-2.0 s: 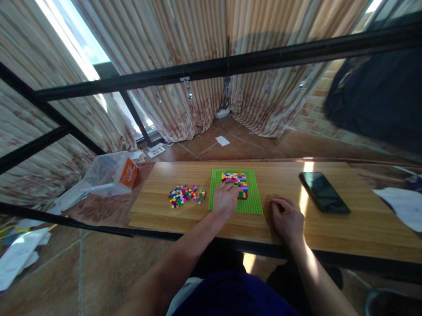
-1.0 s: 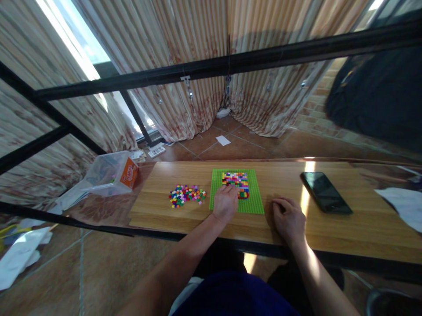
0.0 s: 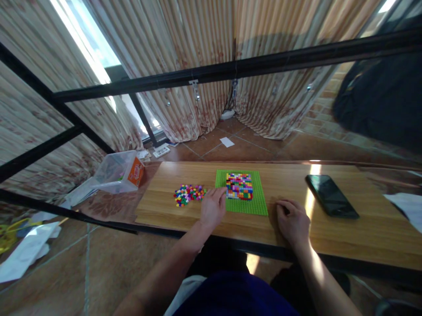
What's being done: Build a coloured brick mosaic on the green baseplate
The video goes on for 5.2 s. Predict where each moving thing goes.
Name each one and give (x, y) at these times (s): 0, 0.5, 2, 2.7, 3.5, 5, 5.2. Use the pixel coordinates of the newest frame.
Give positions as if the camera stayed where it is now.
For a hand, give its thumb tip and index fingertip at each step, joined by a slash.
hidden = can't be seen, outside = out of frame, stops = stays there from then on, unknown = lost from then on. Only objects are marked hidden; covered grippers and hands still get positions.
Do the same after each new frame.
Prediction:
left hand: (223, 195)/(229, 190) (202, 204)/(204, 202) (241, 190)/(242, 192) (241, 192)/(243, 194) (239, 191)/(240, 190) (200, 196)/(204, 195) (209, 194)/(212, 189)

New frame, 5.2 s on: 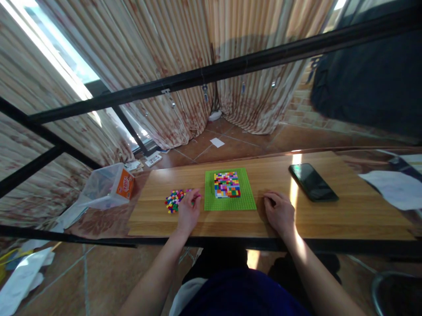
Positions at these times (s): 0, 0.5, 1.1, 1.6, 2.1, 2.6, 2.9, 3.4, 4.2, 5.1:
small red brick: (197, 198) (216, 188) (226, 184) hidden hidden hidden hidden hidden hidden hidden
small toy brick: hidden hidden hidden hidden hidden hidden hidden (210, 194) (224, 187) hidden
left hand: (198, 197)/(200, 191) (215, 192)/(219, 186) (226, 189)/(229, 186) (225, 191)/(228, 189) (226, 192)/(229, 190) (201, 201)/(200, 199) (199, 202)/(197, 202) (209, 197)/(211, 195) (225, 189)/(226, 192) (223, 192)/(227, 192)

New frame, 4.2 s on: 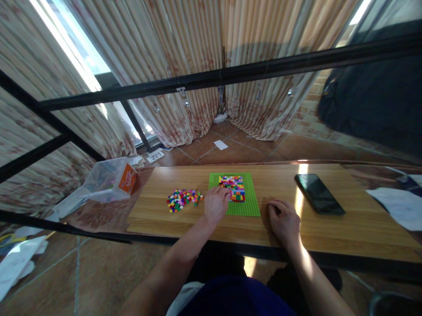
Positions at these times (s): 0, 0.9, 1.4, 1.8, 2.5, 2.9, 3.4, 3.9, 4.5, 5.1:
small toy brick: hidden hidden hidden hidden (208, 203) (225, 191) (225, 191) hidden hidden hidden
left hand: (229, 193)/(230, 195) (227, 196)/(231, 196) (227, 198)/(231, 195) (191, 205)/(197, 200) (207, 204)/(210, 204) (225, 193)/(228, 193) (225, 194)/(229, 193) (226, 197)/(230, 196) (205, 202)/(208, 198) (204, 199)/(207, 200)

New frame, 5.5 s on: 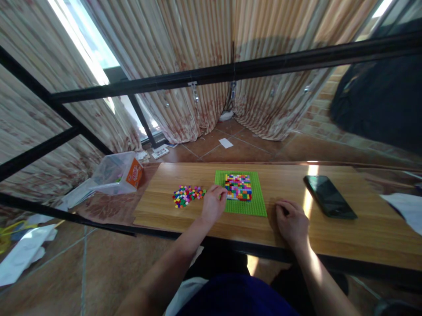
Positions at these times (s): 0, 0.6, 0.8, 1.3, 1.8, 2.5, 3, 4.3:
small toy brick: (225, 192) (231, 185) (232, 185) (231, 185) hidden hidden hidden hidden
left hand: (224, 193)/(229, 196) (228, 192)/(234, 185) (228, 192)/(234, 183) (226, 194)/(232, 184) (229, 196)/(235, 187) (208, 194)/(208, 194) (221, 192)/(225, 193) (227, 191)/(230, 190)

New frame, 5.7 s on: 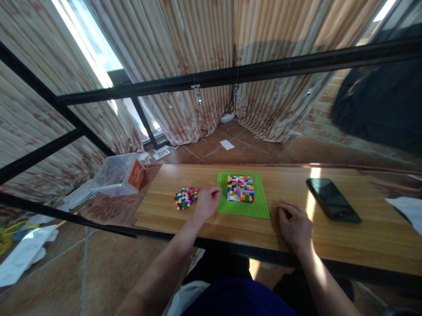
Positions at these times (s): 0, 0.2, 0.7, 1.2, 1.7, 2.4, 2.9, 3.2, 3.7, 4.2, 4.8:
small toy brick: (220, 191) (225, 192) (231, 191) (231, 191) (232, 190) hidden hidden hidden hidden hidden hidden
small toy brick: hidden hidden hidden hidden hidden hidden hidden hidden (201, 189) (230, 189) (232, 188)
left hand: (217, 194)/(223, 192) (223, 195)/(227, 192) (232, 192)/(229, 192) (237, 190)/(230, 191) (235, 191)/(229, 190) (220, 192)/(220, 194) (195, 191)/(199, 192) (197, 190)/(199, 193) (201, 189)/(203, 190) (230, 194)/(233, 195) (231, 194)/(234, 194)

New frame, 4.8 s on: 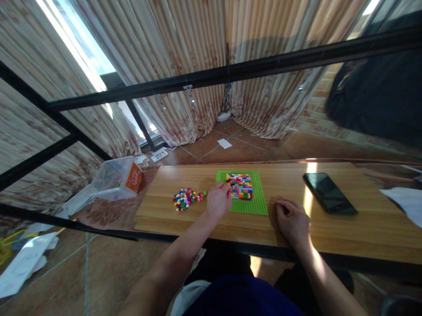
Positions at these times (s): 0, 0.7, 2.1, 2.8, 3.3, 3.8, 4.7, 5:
small green brick: (205, 193) (205, 193) (222, 193) hidden hidden hidden hidden hidden
left hand: (229, 193)/(232, 193) (229, 196)/(234, 193) (221, 196)/(228, 192) (235, 193)/(238, 193) (236, 193)/(237, 197) (231, 195)/(235, 193) (210, 202)/(212, 191) (200, 202)/(204, 195)

